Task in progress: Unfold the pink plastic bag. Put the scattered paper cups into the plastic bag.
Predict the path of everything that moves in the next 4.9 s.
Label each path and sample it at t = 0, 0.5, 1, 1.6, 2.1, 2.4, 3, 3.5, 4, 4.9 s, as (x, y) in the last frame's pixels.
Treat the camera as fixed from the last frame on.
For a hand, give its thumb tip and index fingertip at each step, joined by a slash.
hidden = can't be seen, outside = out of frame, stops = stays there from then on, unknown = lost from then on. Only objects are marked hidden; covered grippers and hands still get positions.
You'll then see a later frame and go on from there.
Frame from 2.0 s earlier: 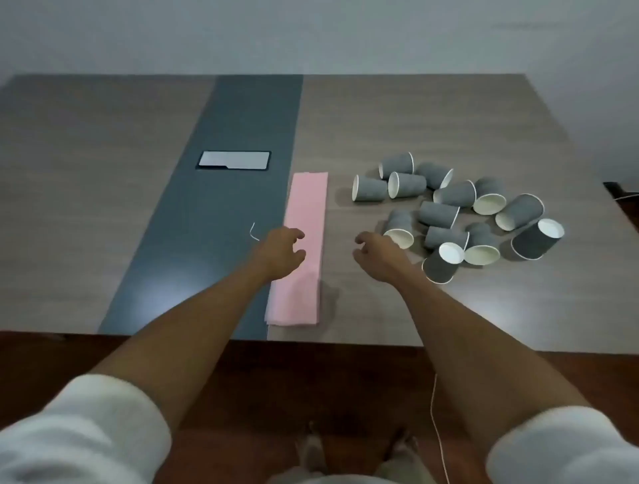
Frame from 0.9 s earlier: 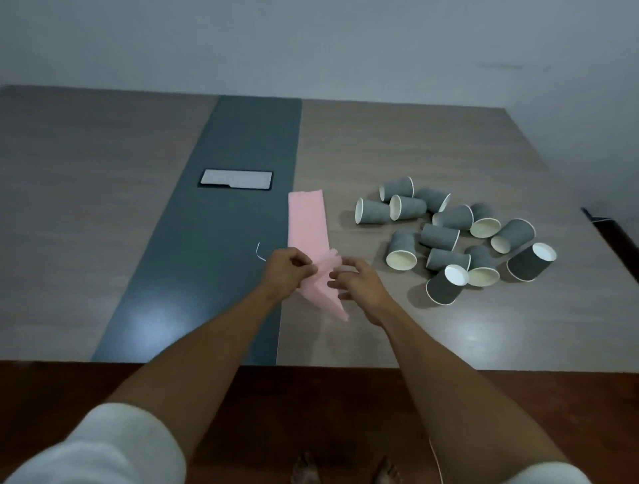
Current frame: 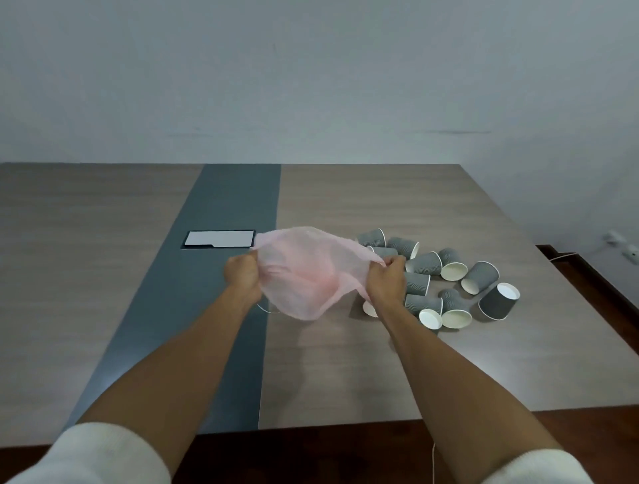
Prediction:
pink plastic bag: (312, 271) (306, 281) (307, 305) (304, 325) (300, 313) (295, 295) (309, 294) (305, 304) (302, 282) (335, 249)
gray paper cup: (350, 262) (350, 262) (350, 262) (350, 262) (350, 262) (350, 262) (350, 262) (350, 262) (350, 262) (352, 191)
left hand: (260, 255)/(261, 257) (316, 285)/(305, 245) (276, 245)/(274, 249) (288, 260)/(283, 270) (307, 246)/(293, 251) (265, 246)/(261, 249) (281, 238)/(258, 236) (257, 265)/(283, 229) (259, 264)/(287, 239) (305, 252)/(300, 214)
right hand: (378, 261)/(381, 263) (361, 256)/(363, 276) (365, 302)/(357, 299) (342, 309)/(337, 310) (340, 304)/(356, 285) (348, 297)/(354, 261) (307, 332)/(316, 288) (310, 285)/(318, 281) (335, 262)/(332, 266) (368, 196)/(370, 194)

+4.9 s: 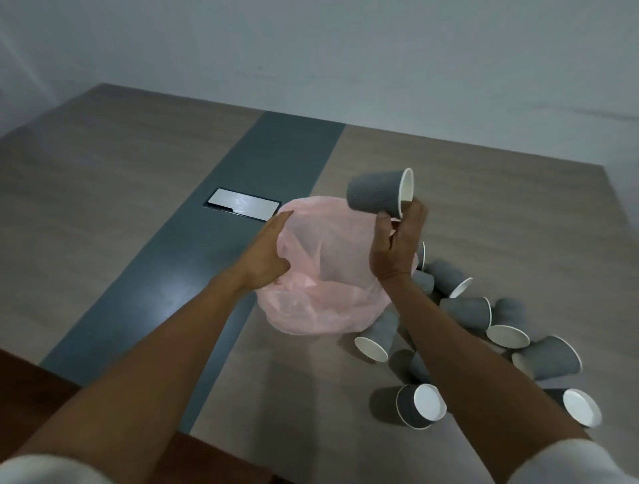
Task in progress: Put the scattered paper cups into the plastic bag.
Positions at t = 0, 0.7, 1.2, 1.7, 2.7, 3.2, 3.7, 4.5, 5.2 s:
pink plastic bag: (329, 267) (317, 277) (324, 276) (330, 277) (334, 274) (343, 276) (342, 274) (342, 283) (335, 268)
gray paper cup: (380, 193) (312, 271) (308, 271) (312, 269) (312, 256) (319, 259) (318, 259) (317, 262) hidden
gray paper cup: (423, 282) (402, 279) (416, 230) (338, 276) (346, 269) (341, 279) (342, 279) (342, 277) (340, 273)
gray paper cup: (419, 255) (419, 255) (419, 255) (419, 255) (310, 286) (324, 284) (324, 284) (320, 288) (314, 280)
gray paper cup: (449, 279) (449, 279) (449, 279) (449, 279) (449, 279) (451, 273) (341, 241) (364, 269) (357, 267)
gray paper cup: (377, 335) (377, 335) (377, 335) (377, 335) (377, 335) (377, 335) (377, 335) (382, 343) (316, 248)
gray paper cup: (439, 333) (439, 333) (439, 333) (439, 333) (439, 333) (439, 333) (439, 333) (439, 333) (430, 298)
left hand: (283, 264)/(293, 213) (277, 277)/(271, 228) (290, 282)/(283, 233) (304, 284)/(294, 237) (291, 265)/(296, 236) (307, 269)/(306, 233) (306, 263)/(309, 228) (300, 276)/(303, 239) (292, 253)/(302, 216)
right hand: (387, 213)/(395, 208) (411, 255)/(409, 240) (415, 237)/(424, 235) (383, 247)/(384, 233) (303, 301)/(297, 271) (441, 280)/(461, 269) (346, 258)/(354, 230) (380, 358)/(373, 292) (369, 258)/(372, 264)

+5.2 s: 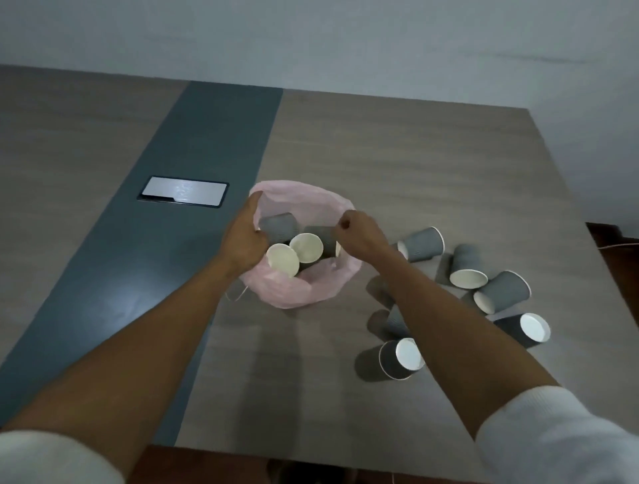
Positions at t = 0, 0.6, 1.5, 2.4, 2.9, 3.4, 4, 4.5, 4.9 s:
pink plastic bag: (302, 245) (309, 250) (312, 243) (313, 247) (293, 246) (328, 203) (389, 256) (404, 266) (402, 263)
gray paper cup: (282, 261) (289, 266) (311, 239) (340, 237) (290, 243) hidden hidden hidden hidden
gray paper cup: (323, 240) (333, 241) hidden hidden (335, 215) hidden hidden hidden hidden
gray paper cup: (279, 228) (286, 229) (291, 221) (271, 225) (260, 227) hidden hidden hidden hidden
gray paper cup: (402, 248) (389, 227) (347, 221) (375, 256) (343, 238) (385, 247) (444, 260) (454, 271) (454, 268)
gray paper cup: (420, 245) (420, 245) (423, 211) (345, 199) (306, 206) (353, 195) (435, 268) (459, 287) (456, 280)
gray paper cup: (401, 358) (401, 358) (401, 358) (401, 358) (401, 358) (401, 358) (401, 358) (400, 364) (375, 249)
left hand: (253, 238)/(257, 195) (265, 241)/(271, 197) (268, 225)/(268, 188) (267, 234)/(277, 195) (227, 244)/(235, 204) (253, 201)/(257, 156) (332, 242)/(341, 205) (353, 259)/(359, 221) (331, 250)/(353, 216)
right hand: (335, 229)/(339, 235) (383, 228)/(394, 224) (392, 229)/(405, 209) (303, 222)/(310, 207) (344, 222)/(339, 224) (383, 164)/(384, 146) (449, 249)/(459, 243) (412, 373)/(396, 345) (393, 252)/(394, 246)

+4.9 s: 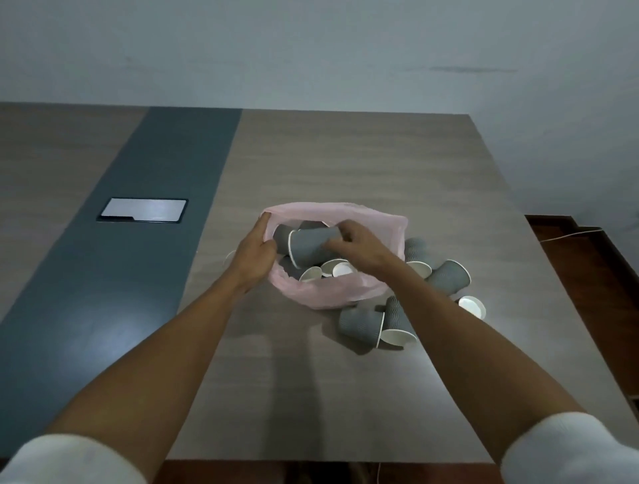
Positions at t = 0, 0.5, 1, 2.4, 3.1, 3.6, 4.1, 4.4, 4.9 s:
pink plastic bag: (334, 255) (331, 252) (331, 259) (333, 255) (329, 256) (362, 219) (373, 223) (374, 220) (366, 216)
gray paper cup: (313, 247) (287, 285) (283, 291) (284, 293) (284, 290) hidden hidden hidden hidden
gray paper cup: (361, 326) (359, 338) (327, 237) (317, 256) (316, 255) (346, 217) (356, 229) (359, 227) (351, 223)
gray paper cup: (398, 323) (398, 323) (398, 323) (363, 230) (374, 256) (402, 216) (415, 216) (419, 211) (402, 203)
gray paper cup: (416, 257) (416, 257) (416, 257) (416, 257) (416, 257) (416, 257) (424, 246) (397, 190) (361, 203)
left hand: (267, 249)/(286, 216) (271, 235)/(270, 196) (268, 232)/(291, 215) (281, 234)/(280, 204) (269, 236)/(270, 199) (312, 239)/(299, 196) (319, 226)/(312, 193) (320, 216)/(317, 188) (316, 231)/(311, 184)
right hand: (323, 246)/(328, 241) (355, 342)/(350, 316) (334, 236)/(339, 223) (368, 216)/(369, 234) (403, 236)/(399, 240) (422, 178)/(417, 184) (429, 253)/(420, 238) (404, 181)/(396, 183) (370, 186)/(378, 191)

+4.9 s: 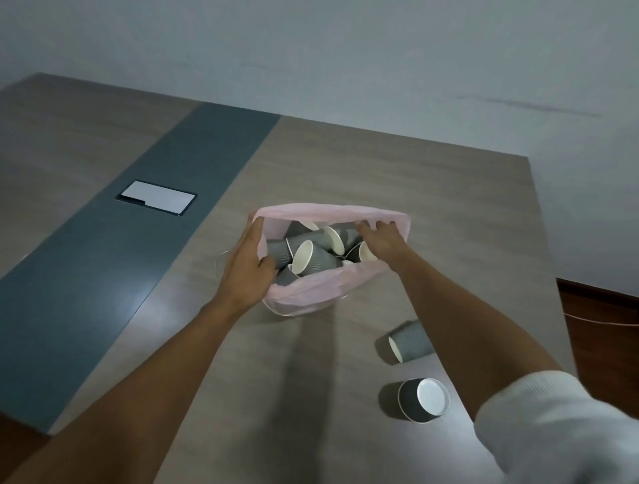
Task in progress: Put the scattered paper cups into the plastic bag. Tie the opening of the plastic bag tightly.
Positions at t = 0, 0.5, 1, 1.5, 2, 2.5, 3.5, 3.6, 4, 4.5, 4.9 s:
pink plastic bag: (324, 257) (348, 264) (336, 265) (344, 253) (353, 264) (348, 271) (324, 267) (321, 261) (351, 254) (321, 254) (288, 281)
gray paper cup: (316, 259) (341, 265) (333, 265) (334, 257) (344, 267) (335, 271) hidden hidden hidden hidden hidden
gray paper cup: (365, 252) (395, 269) (395, 270) (395, 270) (395, 270) (387, 268) (374, 265) hidden hidden hidden hidden
gray paper cup: (344, 237) (376, 247) (375, 244) (375, 241) (374, 238) (374, 236) hidden hidden hidden hidden hidden
gray paper cup: (410, 341) (411, 333) (372, 264) (335, 222) (340, 228) (337, 233) (322, 236) (320, 227) hidden hidden hidden
gray paper cup: (423, 399) (423, 399) (423, 399) (423, 399) (425, 404) (380, 261) (356, 243) (359, 234) hidden hidden hidden
left hand: (262, 261)/(268, 211) (286, 270)/(295, 216) (301, 276)/(307, 222) (291, 268)/(304, 208) (325, 268)/(316, 219) (307, 281)/(318, 229) (246, 234)/(252, 219) (235, 219)/(236, 200) (233, 194)/(236, 198) (215, 163)/(229, 164) (193, 190)/(199, 197)
right hand: (354, 222)/(370, 227) (441, 310)/(440, 319) (388, 245)/(386, 246) (362, 229)/(356, 220) (407, 400)/(438, 376) (393, 262)/(400, 257) (411, 250)/(416, 246) (425, 228)/(423, 221) (518, 200)/(506, 191) (502, 211)/(505, 208) (455, 265)/(456, 273)

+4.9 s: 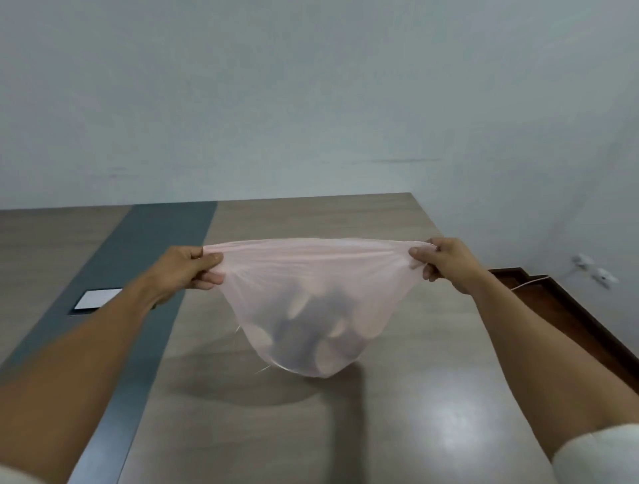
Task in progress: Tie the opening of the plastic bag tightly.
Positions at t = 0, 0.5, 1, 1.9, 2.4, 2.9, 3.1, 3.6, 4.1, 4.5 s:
pink plastic bag: (313, 302) (314, 319) (323, 323) (322, 332) (324, 340) (328, 342) (323, 344) (324, 344) (323, 350) (320, 349)
left hand: (220, 258)/(223, 263) (214, 262)/(204, 260) (328, 268)/(328, 266) (318, 278)/(313, 296) (327, 291)/(316, 305) (328, 308)/(324, 316) (317, 309)/(312, 318) (343, 318)/(332, 330) (307, 308)/(290, 281) (290, 327)/(272, 317)
right hand: (414, 252)/(415, 258) (409, 257)/(408, 264) (418, 260)/(418, 272) (341, 289)/(341, 296) (343, 297)/(347, 312) (343, 302)/(350, 315) (369, 304)/(376, 308) (356, 300)/(355, 301) (329, 320)/(351, 295) (323, 314)/(346, 296)

